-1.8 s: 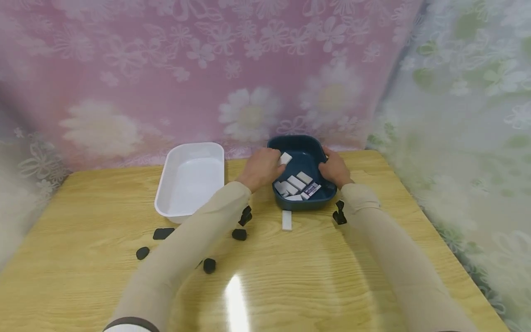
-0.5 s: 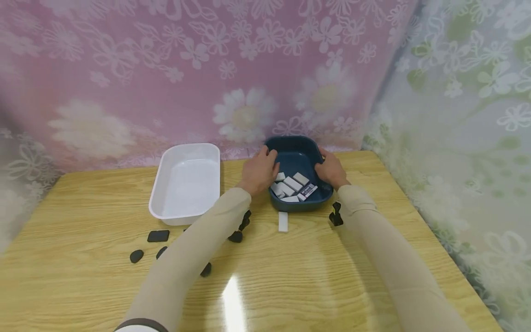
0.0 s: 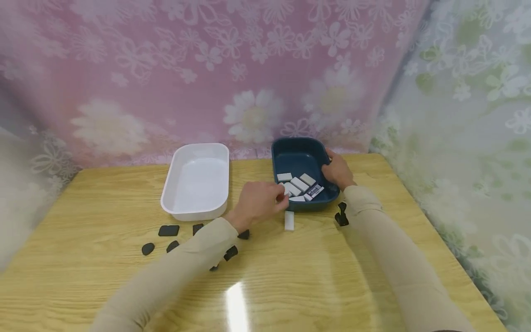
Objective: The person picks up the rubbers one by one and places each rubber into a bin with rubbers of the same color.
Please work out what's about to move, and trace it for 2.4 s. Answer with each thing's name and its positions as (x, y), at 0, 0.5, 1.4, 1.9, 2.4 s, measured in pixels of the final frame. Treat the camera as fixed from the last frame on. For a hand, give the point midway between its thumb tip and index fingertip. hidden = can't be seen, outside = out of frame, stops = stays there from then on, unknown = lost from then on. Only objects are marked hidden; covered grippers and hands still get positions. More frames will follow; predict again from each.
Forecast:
white rectangular rubber: (290, 220) (290, 220) (290, 219) (287, 201) (297, 157)
left hand: (287, 198) (299, 224) (290, 223) (287, 205) (299, 159)

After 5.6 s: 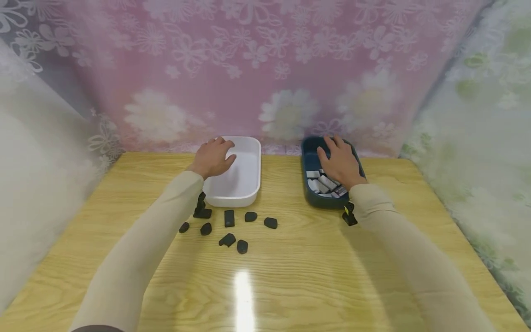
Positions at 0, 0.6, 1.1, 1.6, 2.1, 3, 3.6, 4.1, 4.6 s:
rounded black rubber: (270, 223) (270, 223) (270, 223) (270, 223) (270, 223) (271, 220) (261, 191) (239, 185) (239, 192)
left hand: (240, 151) (211, 155) (208, 158) (210, 161) (213, 167) stops
right hand: (326, 141) (281, 148) (272, 150) (270, 156) (273, 180) (271, 221) (262, 194) (240, 187) (242, 194)

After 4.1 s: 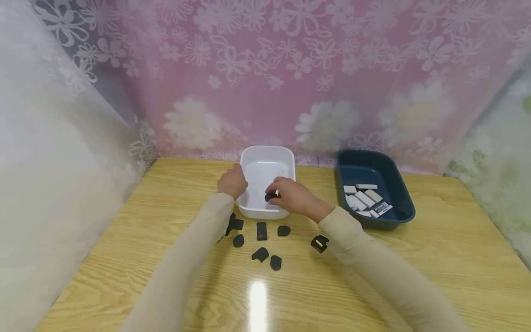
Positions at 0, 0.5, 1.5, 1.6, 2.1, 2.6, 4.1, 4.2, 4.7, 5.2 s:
rounded black rubber: (284, 231) (284, 231) (284, 231) (284, 231) (284, 231) (286, 233) (280, 188) (279, 188) (280, 191) (281, 204)
right hand: (273, 199) (274, 206) (288, 204) (292, 207) (288, 232) (288, 235) (282, 190) stops

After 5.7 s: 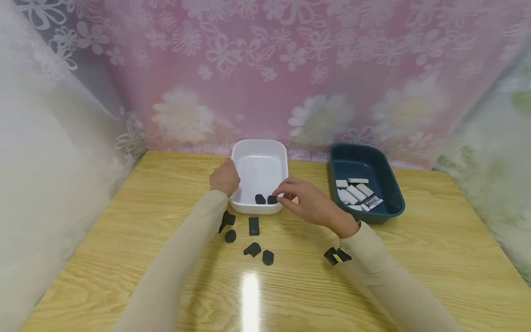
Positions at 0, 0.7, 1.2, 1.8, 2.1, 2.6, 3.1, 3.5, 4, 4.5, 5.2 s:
rounded black rubber: (268, 257) (268, 257) (268, 258) (268, 236) (260, 202) (250, 193) (249, 194) (251, 202) stops
right hand: (281, 200) (274, 257) (270, 259) (271, 237) (263, 205) (252, 193) (253, 195) (253, 195) (262, 192) (261, 225) (257, 235)

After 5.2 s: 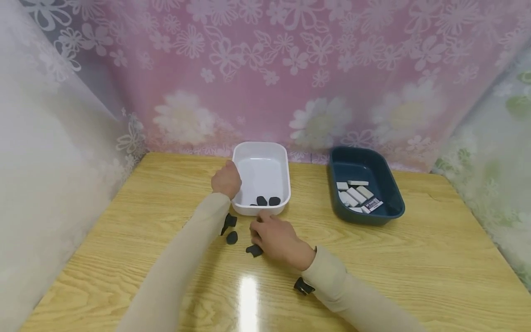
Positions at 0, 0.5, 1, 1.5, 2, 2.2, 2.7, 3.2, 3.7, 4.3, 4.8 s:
black rectangular rubber: (256, 228) (258, 229) (266, 198) (252, 191) (249, 194) stops
notched black rubber: (255, 250) (255, 250) (255, 250) (255, 250) (255, 250) (255, 250) (255, 250) (255, 250) (257, 250) (257, 249) (259, 236)
right hand: (259, 237) (265, 229) (272, 201) (257, 192) (256, 197) (256, 198) (263, 196) (258, 238) (259, 252) (259, 252) (263, 237)

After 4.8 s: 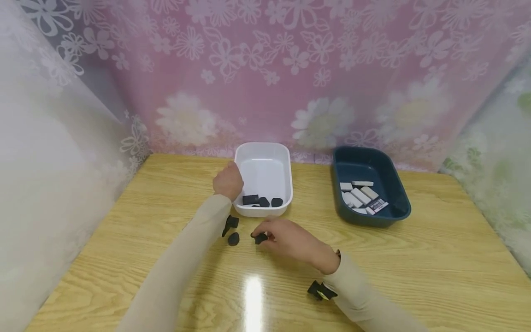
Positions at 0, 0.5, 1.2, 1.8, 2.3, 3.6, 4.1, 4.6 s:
notched black rubber: (261, 238) (273, 180) (269, 188) (271, 193) stops
black oval rubber: hidden hidden hidden hidden hidden (211, 233) (211, 230) (228, 184)
left hand: (241, 174) (241, 174) (241, 174) (241, 174) (241, 174) (221, 234) (219, 231) (238, 189)
right hand: (264, 239) (275, 184) (273, 185) (284, 164) (292, 167) stops

